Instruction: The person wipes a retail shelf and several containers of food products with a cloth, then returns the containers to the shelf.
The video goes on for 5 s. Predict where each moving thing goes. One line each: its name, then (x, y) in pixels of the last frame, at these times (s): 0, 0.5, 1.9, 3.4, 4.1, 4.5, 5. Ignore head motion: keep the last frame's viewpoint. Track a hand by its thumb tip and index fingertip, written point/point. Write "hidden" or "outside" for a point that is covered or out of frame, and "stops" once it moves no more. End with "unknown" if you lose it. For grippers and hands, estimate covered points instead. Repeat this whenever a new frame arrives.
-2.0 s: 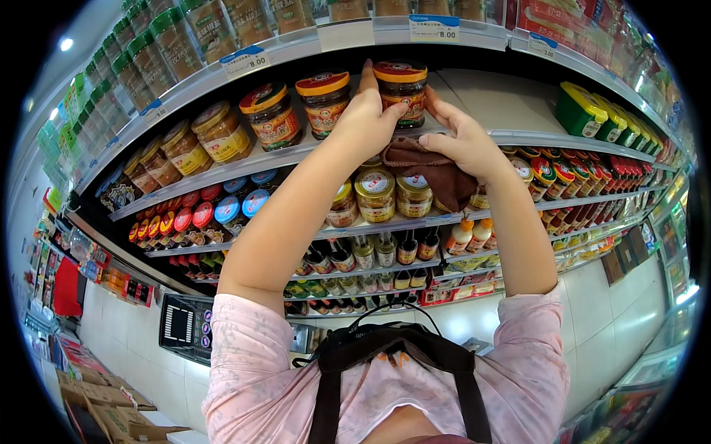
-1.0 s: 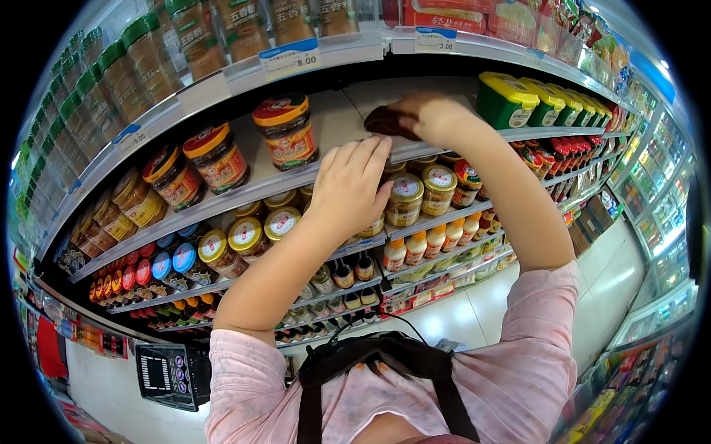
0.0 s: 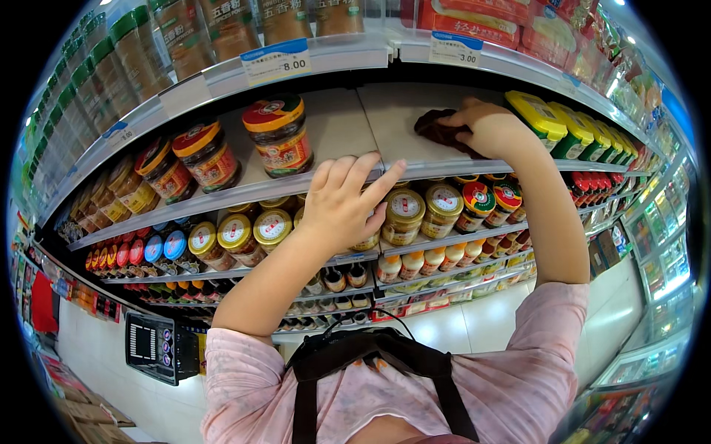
brown cloth: (442, 129) (373, 132) (428, 123) (359, 126) (385, 133) (441, 130) (462, 128)
left hand: (379, 203)/(403, 167) (379, 204)/(404, 166) (377, 206)/(400, 167) (385, 204)/(403, 164) (388, 206)/(405, 166) (380, 209)/(391, 165) (375, 202)/(380, 164)
right hand: (464, 137)/(442, 121) (403, 134)/(373, 125) (454, 129)/(433, 118) (380, 139)/(367, 118) (405, 145)/(392, 121) (458, 143)/(445, 121) (479, 143)/(474, 125)

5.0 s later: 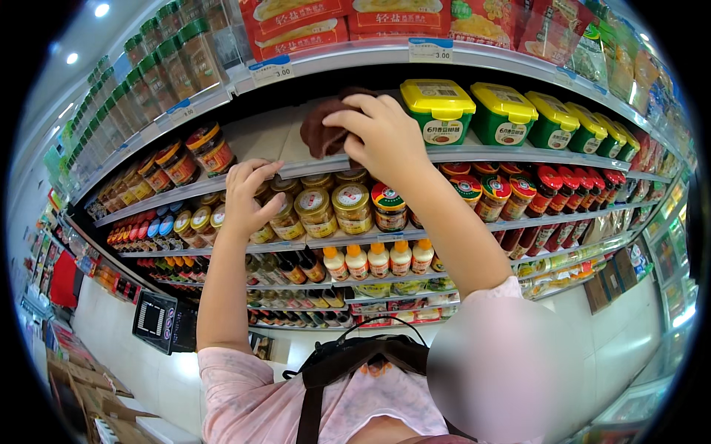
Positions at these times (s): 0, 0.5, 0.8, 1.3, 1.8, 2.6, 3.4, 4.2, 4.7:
brown cloth: (325, 127) (461, 163) (469, 173) (462, 170) (464, 174) (460, 255) (442, 323) (453, 299) (351, 305)
green tub with yellow lid: (437, 111) (437, 111) (437, 111) (436, 109) (432, 104) (420, 166) (388, 264) (376, 303) (349, 292)
left hand: (279, 196)/(278, 166) (367, 166)/(365, 124) (414, 141)/(390, 101) (425, 119)/(408, 101) (416, 122)/(400, 93) (403, 213)/(369, 150) (390, 303)/(352, 234) (376, 339)/(350, 270) (362, 337)/(340, 273)
right hand: (354, 137)/(335, 121) (474, 162)/(478, 114) (490, 161)/(480, 112) (479, 152)/(455, 109) (481, 158)/(457, 107) (474, 246)/(452, 172) (458, 318)/(428, 267) (464, 294)/(458, 262) (360, 331)/(332, 315)

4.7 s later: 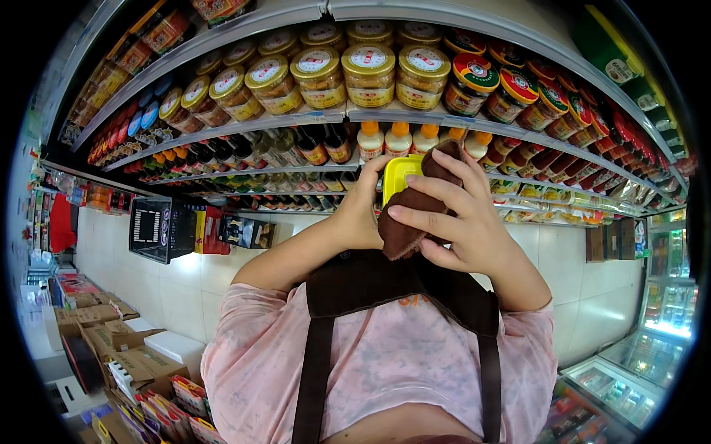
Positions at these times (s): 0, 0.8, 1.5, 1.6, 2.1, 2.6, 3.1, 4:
brown cloth: (420, 205) (432, 179) (409, 161) (420, 161) (444, 181) (451, 220) (440, 243) (424, 234)
green tub with yellow lid: (407, 183) (407, 192) (412, 208) (413, 208) (403, 189) (398, 181) (393, 168) (394, 148)
left hand: (413, 242)/(394, 156) (399, 231)/(376, 149) (405, 244)/(394, 158) (404, 244)/(389, 158) (399, 234)/(373, 150) (395, 223)/(365, 143) (389, 219)/(359, 131) (381, 194)/(361, 117)
right hand: (425, 240)/(398, 218) (441, 198)/(438, 163) (419, 172)/(419, 137) (426, 170)/(427, 137) (446, 189)/(449, 154) (455, 236)/(450, 194) (442, 248)/(443, 179) (424, 246)/(438, 161)

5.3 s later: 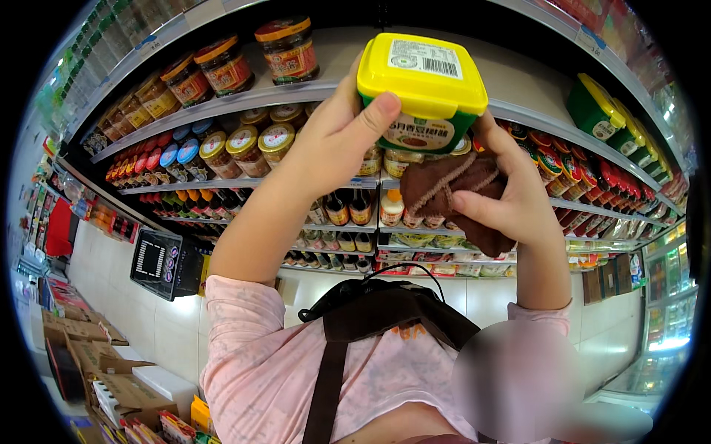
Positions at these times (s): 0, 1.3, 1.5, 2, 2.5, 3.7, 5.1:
brown cloth: (453, 194) (466, 126) (522, 162) (596, 172) (598, 159) (544, 271) (459, 310)
green tub with yellow lid: (421, 93) (383, 41) stops
green tub with yellow lid: (595, 108) (595, 108) (595, 108) (595, 108) (594, 106) (539, 209) (423, 261)
left hand: (398, 94)/(393, 58) (363, 86)/(329, 38) (427, 148)/(437, 78) (564, 137)/(562, 86) (578, 115)/(571, 90) (513, 250)/(492, 176) (413, 275)/(408, 231)
right hand: (454, 198)/(472, 97) (451, 116)/(459, 47) (523, 159)/(527, 101) (602, 147)/(613, 133) (604, 132)/(595, 112) (548, 273)/(542, 218) (462, 312)/(461, 254)

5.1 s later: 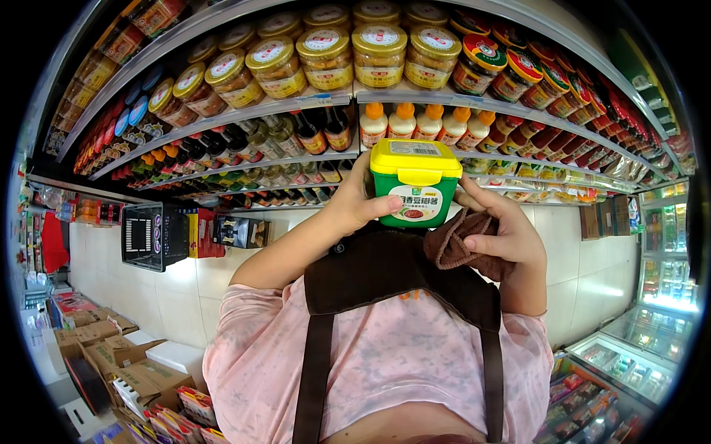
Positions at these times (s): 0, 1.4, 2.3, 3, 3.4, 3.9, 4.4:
brown cloth: (461, 243) (472, 193) (302, 346) (358, 336) (354, 363) (337, 381) (408, 330)
green tub with yellow lid: (413, 183) (418, 219) (308, 358) (277, 362) (269, 357) (264, 354) (350, 282)
left hand: (402, 201)/(393, 151) (423, 243)/(391, 182) (320, 373)/(286, 317) (290, 376)/(256, 325) (279, 373)/(251, 319) (282, 373)/(242, 313) (346, 301)/(301, 246)
right hand: (465, 246)/(459, 174) (462, 178)/(451, 159) (293, 342)/(272, 329) (328, 328)/(326, 300) (331, 358)/(324, 329) (322, 391)/(310, 333) (397, 332)/(389, 273)

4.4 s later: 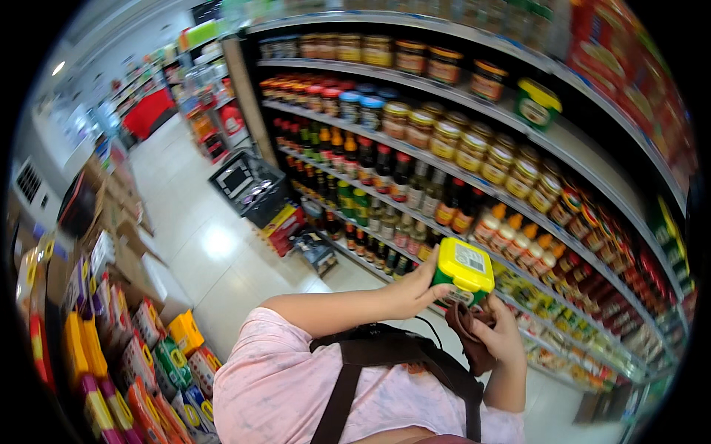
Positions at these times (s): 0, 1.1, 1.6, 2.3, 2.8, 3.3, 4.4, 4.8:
brown cloth: (470, 335) (587, 195) (583, 186) (588, 209) (542, 305) (428, 330) (401, 357) (474, 372)
green tub with yellow lid: (463, 272) (590, 139) (583, 136) stops
left hand: (447, 289)/(438, 244) (579, 145)/(573, 121) (568, 140)/(562, 124) (570, 171)/(567, 135) (479, 281)/(486, 262) (361, 321)/(373, 306) (340, 340)/(358, 326) (402, 346)/(416, 332)
right hand: (471, 322)/(475, 292) (588, 173)/(595, 147) (584, 160)/(584, 143) (593, 190)/(606, 163) (552, 284)/(557, 259) (429, 306)/(437, 272) (399, 337)/(420, 296) (481, 353)/(499, 321)

